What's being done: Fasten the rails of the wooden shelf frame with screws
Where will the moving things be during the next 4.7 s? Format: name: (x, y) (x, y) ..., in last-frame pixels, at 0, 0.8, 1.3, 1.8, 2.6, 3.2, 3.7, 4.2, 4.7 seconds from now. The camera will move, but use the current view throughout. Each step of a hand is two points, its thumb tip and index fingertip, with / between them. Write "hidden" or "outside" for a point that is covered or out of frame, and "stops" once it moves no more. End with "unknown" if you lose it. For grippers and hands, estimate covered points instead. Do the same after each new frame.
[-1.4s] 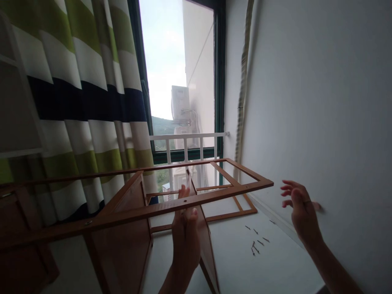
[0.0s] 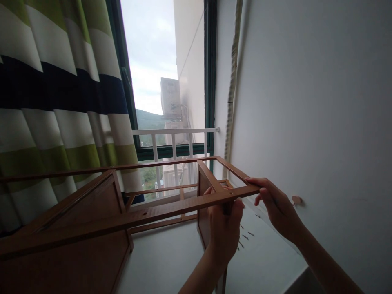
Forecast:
wooden shelf panel: (208, 216) (209, 216) (208, 217) (206, 217) (200, 203) (196, 207) (194, 211) (194, 213) (192, 217)
metal hex key: hidden hidden hidden (246, 248) (247, 203) (244, 204) (250, 209) (263, 219) (263, 211)
metal screw: hidden hidden hidden (240, 245) (232, 191) (230, 190) (231, 192) stops
left hand: (236, 199)/(233, 194) (234, 202)/(215, 186) (234, 200)/(226, 190) stops
right hand: (261, 190)/(248, 181) (273, 196)/(264, 179) (250, 248)/(242, 243) (245, 246)/(242, 250) (232, 186)/(233, 190) (232, 185)/(233, 190) (233, 192)/(229, 194) (248, 201)/(222, 186) (242, 204)/(220, 194)

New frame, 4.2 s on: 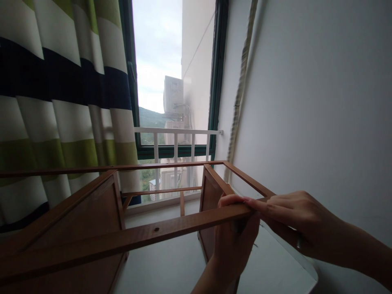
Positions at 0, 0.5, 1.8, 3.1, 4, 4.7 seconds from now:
wooden shelf panel: (213, 228) (211, 231) (212, 232) (217, 232) (217, 231) (222, 235)
metal hex key: (298, 242) (297, 232) hidden (291, 221) (303, 239) (253, 264)
left hand: (252, 214)/(244, 203) (252, 214)/(242, 204) (251, 213)/(245, 206) (256, 215)/(243, 205) (256, 216)/(244, 206) (255, 223)/(239, 194)
right hand: (272, 217)/(246, 199) (268, 220)/(241, 206) (270, 254)/(252, 224) (271, 249)/(251, 211) (272, 233)/(267, 204) (249, 261)/(243, 257)

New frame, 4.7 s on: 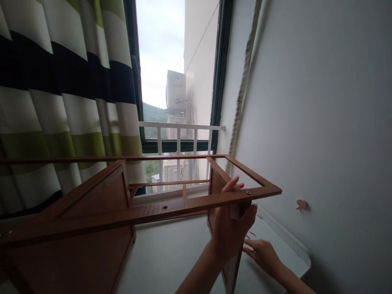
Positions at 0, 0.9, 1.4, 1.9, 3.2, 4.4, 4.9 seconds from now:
wooden shelf panel: (222, 219) (228, 222) (227, 202) (224, 196) stops
metal screw: hidden (283, 210) (220, 142) (208, 151) (210, 154) stops
left hand: (252, 207)/(238, 182) (196, 197)/(192, 190) (215, 162)/(212, 157) stops
right hand: (246, 246)/(241, 243) (276, 229)/(273, 218) (221, 141)/(222, 144) (206, 148)/(209, 151) (207, 152)/(210, 155) (209, 154)/(214, 157) (202, 138)/(214, 147)

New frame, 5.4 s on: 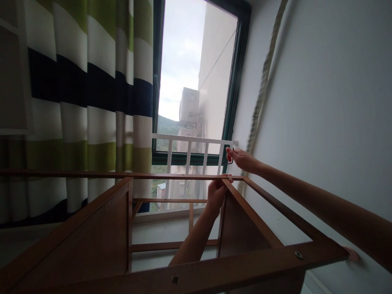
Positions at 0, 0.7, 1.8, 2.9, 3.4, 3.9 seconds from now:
metal hex key: (232, 154) (227, 169) (227, 171) (228, 171) (227, 170) (229, 173)
right hand: (223, 150)/(228, 162) (229, 169)/(225, 169) (229, 172)/(227, 173) (221, 171)/(222, 169) (223, 167)/(226, 170) (231, 176)/(229, 173)

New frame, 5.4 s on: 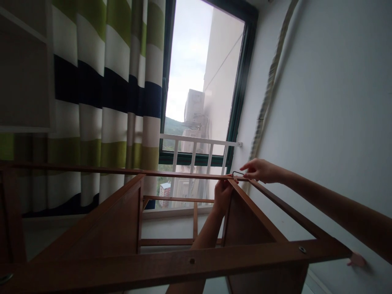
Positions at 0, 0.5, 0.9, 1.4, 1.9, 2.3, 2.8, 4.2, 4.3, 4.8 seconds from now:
metal hex key: (238, 173) (224, 176) (230, 170) (238, 174) (231, 173) (226, 172) (234, 172) (234, 171) (235, 171) (235, 175)
right hand: (243, 176)/(241, 174) (222, 179)/(223, 181) (221, 168)/(224, 168) (245, 174)/(250, 180) (226, 177)/(227, 179) (219, 175)/(220, 175) (230, 169)/(236, 172) (230, 168)/(234, 171) (234, 170)/(236, 172) (232, 175)/(248, 176)

